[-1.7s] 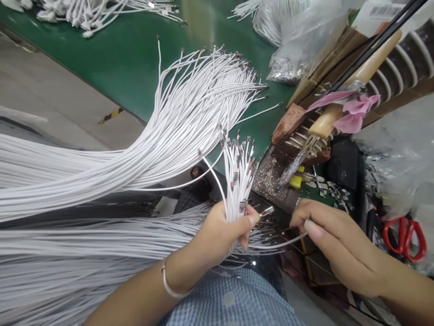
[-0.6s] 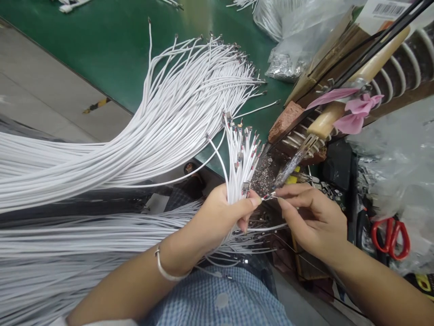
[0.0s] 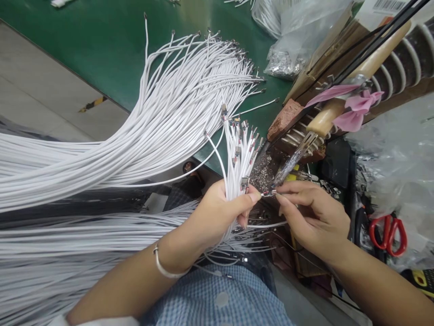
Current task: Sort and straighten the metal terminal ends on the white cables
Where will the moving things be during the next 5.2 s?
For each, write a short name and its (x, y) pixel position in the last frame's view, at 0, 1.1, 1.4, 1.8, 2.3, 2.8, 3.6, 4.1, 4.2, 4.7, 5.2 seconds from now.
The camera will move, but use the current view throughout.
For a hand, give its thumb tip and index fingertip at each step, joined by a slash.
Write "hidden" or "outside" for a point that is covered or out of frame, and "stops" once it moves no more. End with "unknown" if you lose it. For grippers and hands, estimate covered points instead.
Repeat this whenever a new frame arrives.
bunch of white cables with metal terminals: (237, 167) (234, 169) (233, 168) (234, 165) (236, 160) (236, 159) (233, 164) (217, 199) (219, 206) (221, 212) (216, 214)
thin solder wire: (273, 195) (273, 200) (273, 200) (273, 197) (275, 193) (273, 195) (269, 203) (252, 258) (248, 247) hidden hidden
left hand: (262, 195)/(256, 201) (259, 198)/(254, 202) (259, 199)/(253, 201) (260, 196)/(254, 201) (262, 189)/(257, 194) (262, 191)/(258, 197) (255, 196)/(251, 201) (239, 235)/(233, 235) (236, 247)/(233, 235) (236, 253)/(233, 224) (228, 248)/(224, 226)
right hand: (282, 202)/(282, 205) (282, 209)/(282, 212) (282, 208)/(283, 213) (278, 204)/(280, 208) (282, 200)/(283, 202) (280, 204)/(282, 207) (277, 210)/(279, 214) (264, 255)/(267, 263) (257, 247)/(258, 255) (237, 245)/(239, 251) (236, 247)/(238, 247)

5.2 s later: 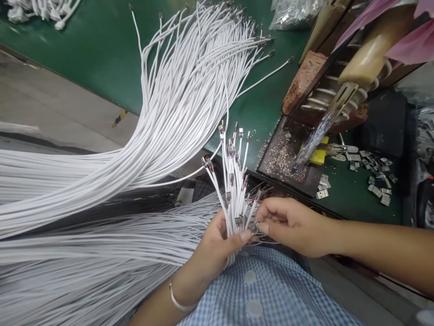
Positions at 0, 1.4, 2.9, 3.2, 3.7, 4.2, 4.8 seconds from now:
bunch of white cables with metal terminals: (236, 201) (239, 207) (230, 201) (231, 204) (241, 211) stops
left hand: (252, 233)/(246, 212) (252, 238)/(248, 218) (246, 230)/(239, 221) (249, 233)/(244, 219) (259, 241)/(255, 219) (251, 234)/(249, 219) (251, 232)/(250, 218)
right hand: (260, 232)/(262, 232) (258, 210)/(265, 219) (252, 222)/(260, 229) (255, 223)/(262, 230) (254, 230)/(258, 235) (253, 229)/(258, 232) (251, 216)/(255, 225)

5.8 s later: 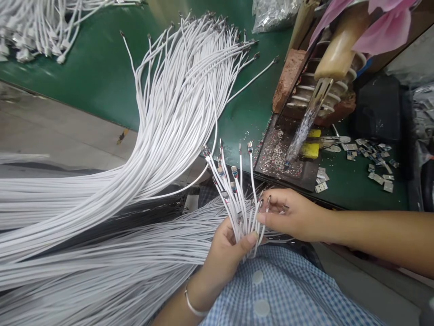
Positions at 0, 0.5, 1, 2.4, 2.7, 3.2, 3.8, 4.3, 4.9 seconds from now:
bunch of white cables with metal terminals: (241, 213) (243, 213) (244, 213) (244, 208) (242, 208) (237, 205) (234, 206) (234, 206) (243, 206)
left hand: (254, 234)/(252, 221) (254, 235)/(253, 219) (260, 238)/(257, 218) (257, 231)/(258, 228) (255, 230)/(255, 222) (248, 225)/(249, 224) (243, 224)/(246, 222) (245, 226)/(246, 223) (258, 233)/(258, 228)
right hand: (258, 219)/(266, 220) (253, 219)/(260, 221) (256, 221)/(263, 225) (254, 222)/(257, 218) (254, 222)/(256, 228) (257, 225)/(257, 235) (255, 235)/(262, 243) (255, 229)/(265, 236) (255, 215)/(261, 220)

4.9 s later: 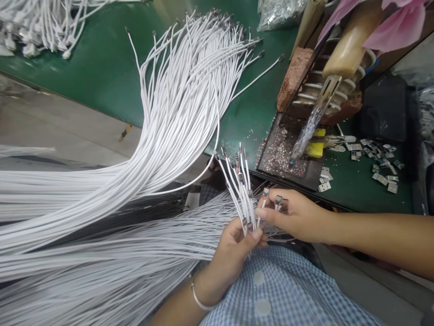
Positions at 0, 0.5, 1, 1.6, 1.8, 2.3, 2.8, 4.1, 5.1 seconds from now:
bunch of white cables with metal terminals: (245, 204) (245, 204) (246, 207) (247, 207) (246, 207) (239, 205) (241, 202) (247, 211) (252, 223)
left hand: (259, 231)/(259, 226) (259, 232)/(261, 224) (258, 230)/(260, 223) (262, 233)/(265, 229) (258, 232)/(260, 225) (249, 225)/(251, 225) (255, 229)/(250, 221) (265, 247)/(260, 221) (258, 234)/(270, 237)
right hand: (257, 213)/(263, 218) (256, 222)/(267, 222) (262, 218)/(265, 223) (259, 218)/(265, 220) (260, 219)/(266, 222) (262, 228)/(264, 234) (270, 242)/(258, 229) (266, 236)/(265, 243) (255, 223)/(267, 223)

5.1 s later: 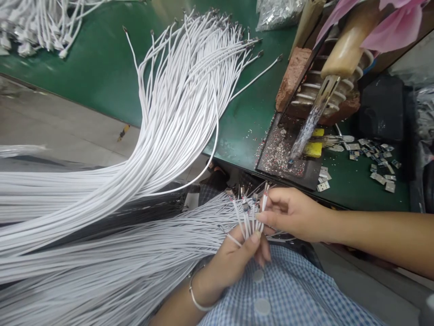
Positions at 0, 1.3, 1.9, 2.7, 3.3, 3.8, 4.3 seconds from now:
bunch of white cables with metal terminals: (251, 223) (238, 223) (251, 227) (258, 229) (252, 223) stops
left hand: (258, 234)/(269, 237) (245, 221)/(255, 228) (259, 235)/(274, 252) (264, 235)/(283, 252) (250, 227)/(254, 237) (253, 228)/(258, 246) (252, 226)/(253, 237)
right hand: (255, 223)/(266, 223) (259, 217)/(276, 218) (255, 219)/(261, 227) (257, 227)/(263, 225) (255, 214)/(270, 225) (256, 211)/(261, 215) (256, 216)/(262, 219)

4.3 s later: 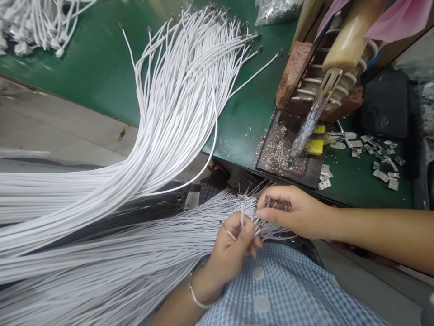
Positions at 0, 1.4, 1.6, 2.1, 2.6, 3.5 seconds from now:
bunch of white cables with metal terminals: (252, 225) (266, 230) (272, 232) (269, 238) (267, 232) (219, 222)
left hand: (252, 225)/(253, 236) (269, 238)/(280, 256) (278, 241)/(284, 259) (282, 246)/(286, 263) (270, 237)/(269, 227) (277, 272)/(260, 245)
right hand: (255, 215)/(262, 218) (259, 223)/(266, 229) (258, 233)/(251, 227) (263, 238)/(266, 242) (266, 228)/(265, 233) (276, 241)/(250, 218)

